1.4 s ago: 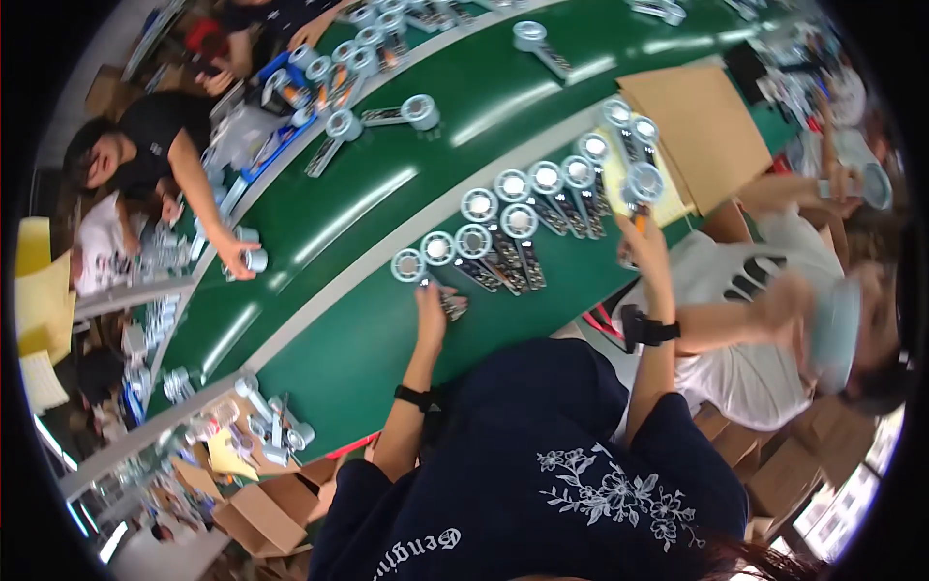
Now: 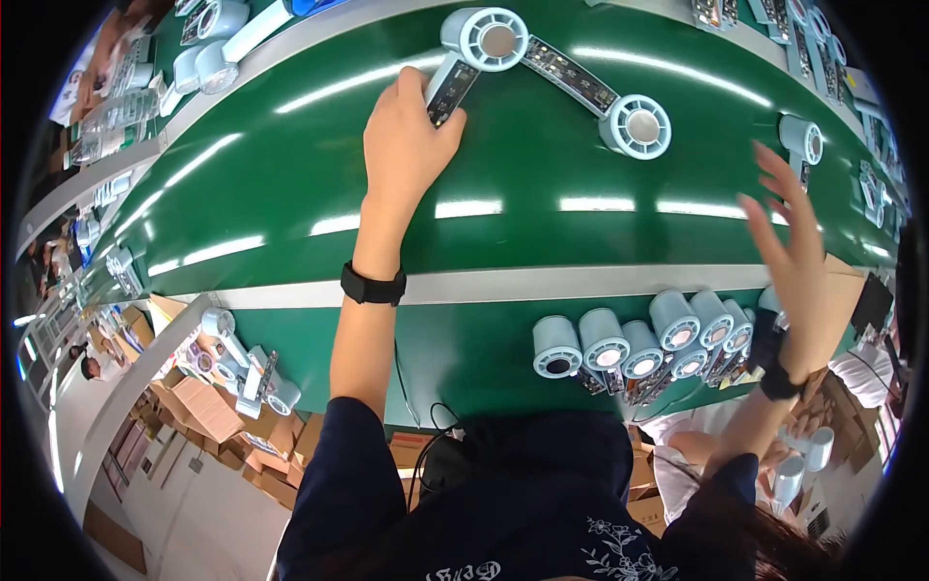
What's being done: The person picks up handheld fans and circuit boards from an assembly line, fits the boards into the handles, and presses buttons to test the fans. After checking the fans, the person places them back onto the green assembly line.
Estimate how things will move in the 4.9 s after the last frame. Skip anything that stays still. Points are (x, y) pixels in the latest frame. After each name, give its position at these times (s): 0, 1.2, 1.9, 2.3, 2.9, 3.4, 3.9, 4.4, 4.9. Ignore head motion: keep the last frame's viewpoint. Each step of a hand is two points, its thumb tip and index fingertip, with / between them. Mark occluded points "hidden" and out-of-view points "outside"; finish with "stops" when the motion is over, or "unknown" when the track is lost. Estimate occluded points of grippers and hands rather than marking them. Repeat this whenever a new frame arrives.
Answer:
light blue handheld fan: (473, 61) (336, 552) outside outside outside outside outside outside outside
light blue handheld fan: (613, 107) (480, 514) outside (497, 579) (502, 576) (493, 569) (487, 567) (483, 560) (460, 568)
left hand: (456, 108)/(431, 91) (356, 523)/(371, 487) outside outside outside/(422, 578) outside/(431, 574) outside/(417, 557) outside/(435, 566) (409, 574)/(422, 555)
right hand: (750, 205)/(767, 151) outside/(466, 545) outside outside outside outside outside/(465, 578) outside/(465, 571) outside/(457, 576)

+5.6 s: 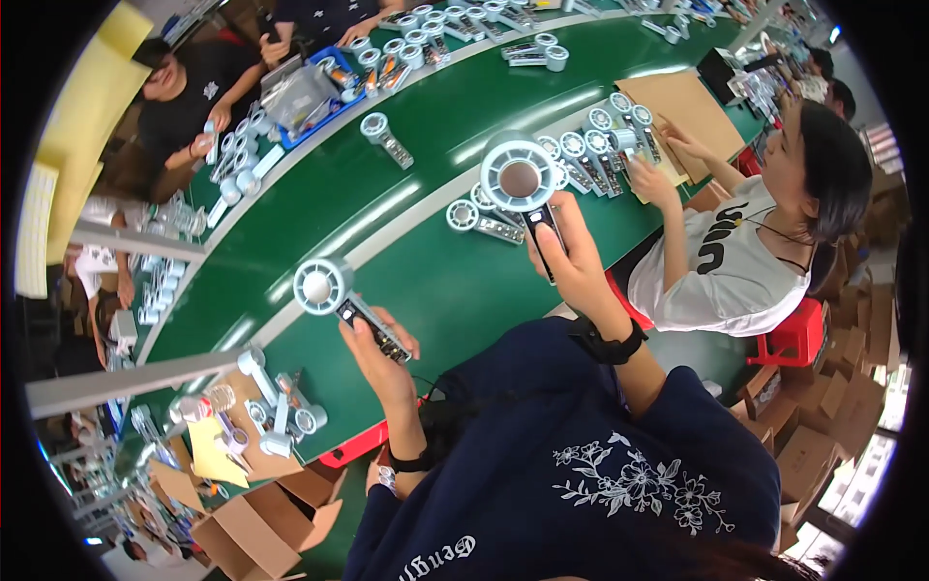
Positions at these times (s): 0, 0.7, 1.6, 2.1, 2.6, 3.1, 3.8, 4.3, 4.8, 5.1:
light blue handheld fan: (343, 302) (424, 241) (440, 226) stops
light blue handheld fan: (531, 203) (620, 131) (680, 130) (664, 127) (658, 116) stops
light blue handheld fan: (383, 137) (383, 137) (383, 137) (334, 160) (538, 163) (488, 245) (483, 258) (537, 202) (513, 228) (494, 236)
light blue fan with loose circuit board: (305, 414) (305, 414) (305, 414) (305, 414) (305, 414) (299, 407) (360, 338) (344, 331) (371, 306) (375, 290)
left hand: (356, 319)/(361, 292) (419, 266)/(427, 266) (400, 284)/(397, 291) (326, 211)/(311, 219) (544, 222)/(516, 206) (322, 392)/(306, 404) (361, 348)/(350, 336) (360, 306)/(358, 316) (394, 324)/(382, 331) (381, 306)/(393, 306)
right hand: (537, 227)/(531, 202) (630, 133)/(629, 115) (673, 160)/(674, 144) (642, 201)/(639, 175) (528, 207)/(514, 195) (481, 262)/(478, 267) (474, 283)/(473, 281) (510, 240)/(505, 240) (506, 255)/(508, 259) (504, 255)/(505, 260)

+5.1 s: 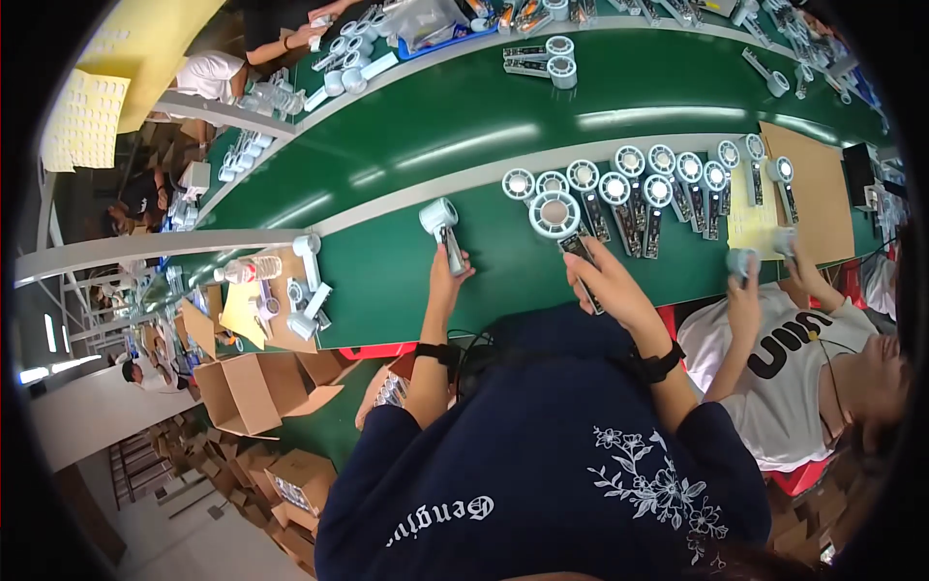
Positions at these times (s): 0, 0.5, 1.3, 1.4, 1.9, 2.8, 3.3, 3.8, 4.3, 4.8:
light blue handheld fan: (566, 238) (595, 223) (619, 233) (612, 237) (596, 242) (590, 257) (592, 243) (581, 245) (583, 240) (597, 230)
light blue fan with loose circuit board: (443, 229) (437, 210) (448, 204) (449, 206) (456, 210) (486, 212) (490, 221) (486, 223) (481, 220) (474, 211)
left hand: (445, 243)/(457, 247) (450, 240)/(449, 235) (465, 254)/(463, 233) (467, 257)/(462, 236) (481, 270)/(471, 245) (495, 268)/(489, 251) (504, 277)/(492, 254) (509, 280)/(488, 250) (506, 276)/(487, 246) (491, 266)/(485, 241)
right hand: (569, 258)/(569, 261) (612, 250)/(582, 233) (620, 291)/(593, 233) (614, 293)/(589, 233) (598, 302)/(579, 243) (589, 312)/(578, 253) (590, 302)/(581, 242) (583, 303)/(574, 243) (584, 296)/(573, 241) (598, 277)/(579, 232)

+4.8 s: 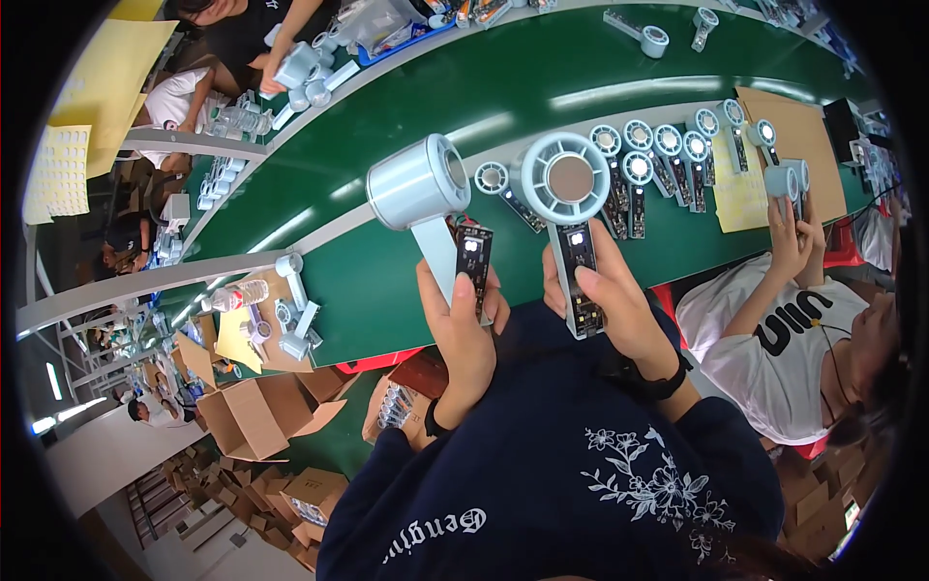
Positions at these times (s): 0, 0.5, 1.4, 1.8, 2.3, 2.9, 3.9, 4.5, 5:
light blue handheld fan: (569, 218) (561, 222) (664, 217) (699, 208) (742, 181) (740, 165) (743, 153) stops
light blue fan with loose circuit board: (431, 215) (404, 213) (473, 175) (566, 154) (682, 143) (722, 160) stops
light blue handheld fan: (643, 36) (643, 36) (643, 36) (643, 36) (643, 36) (643, 36) (515, 61) (499, 92) (523, 144)
light blue handheld fan: (704, 25) (704, 25) (704, 25) (704, 25) (704, 25) (704, 25) (613, 7) (658, 79) (735, 141)
left hand: (461, 271)/(453, 244) (418, 250)/(437, 242) (505, 226)/(489, 206) (584, 200)/(568, 182) (688, 173)/(678, 176) (735, 201)/(726, 193) (490, 100)/(493, 86) (486, 153)/(501, 157) (499, 196)/(520, 185)
right hand: (577, 268)/(552, 221) (571, 262)/(551, 225) (663, 250)/(651, 215) (698, 233)/(687, 207) (735, 195)/(721, 189) (730, 178)/(730, 184) (606, 49)/(607, 52) (657, 167)/(636, 164) (662, 201)/(632, 183)

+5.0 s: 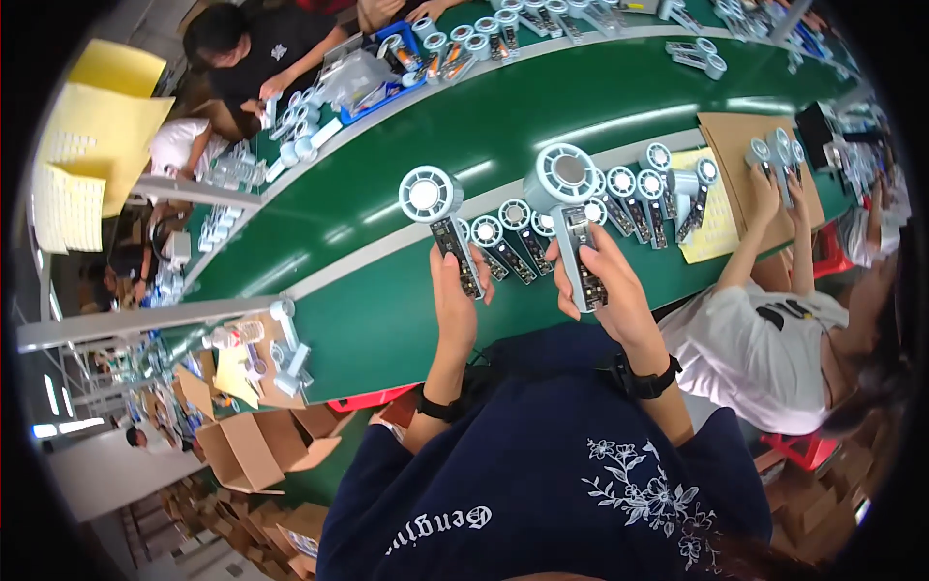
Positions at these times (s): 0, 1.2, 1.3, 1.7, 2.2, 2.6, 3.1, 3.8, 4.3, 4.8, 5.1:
light blue handheld fan: (438, 218) (513, 235) (515, 235) (512, 235) (514, 240) (500, 240) (499, 239) (505, 242) (514, 242) (505, 244) (500, 246)
light blue handheld fan: (570, 206) (630, 249) (627, 247) (616, 245) (609, 245) (604, 245) (602, 245) (603, 250) (605, 248) (598, 253) (599, 254)
left hand: (447, 252)/(468, 240) (504, 280)/(521, 234) (508, 278)/(526, 247) (503, 273)/(528, 253) (512, 285)/(525, 254) (504, 285)/(515, 250) (507, 283)/(511, 246) (510, 286)/(512, 244) (517, 287)/(511, 243) (512, 289)/(510, 245) (508, 292)/(508, 248)
right hand: (588, 248)/(562, 233) (618, 282)/(593, 239) (617, 280)/(591, 238) (602, 285)/(583, 238) unknown

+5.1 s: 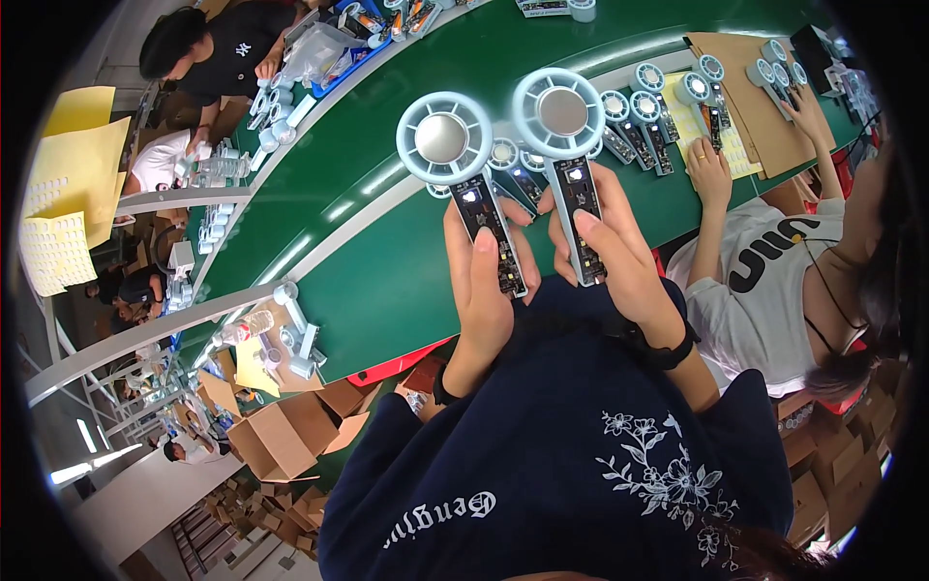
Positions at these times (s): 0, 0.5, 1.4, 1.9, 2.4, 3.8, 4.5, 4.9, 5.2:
light blue handheld fan: (460, 177) (461, 177) (480, 182) (482, 184) (487, 185) (465, 188) (428, 198) (362, 211) (374, 221)
light blue handheld fan: (568, 158) (556, 162) (566, 163) (566, 165) hidden (554, 172) (505, 178) (578, 167) (586, 173)
left hand: (482, 229)/(480, 182) (482, 229)/(479, 182) (497, 229)/(494, 184) (499, 232)/(499, 192) (503, 232)/(500, 189) (484, 235)/(502, 209) (435, 225)/(445, 204) (372, 228)/(379, 212) (385, 237)/(390, 225)

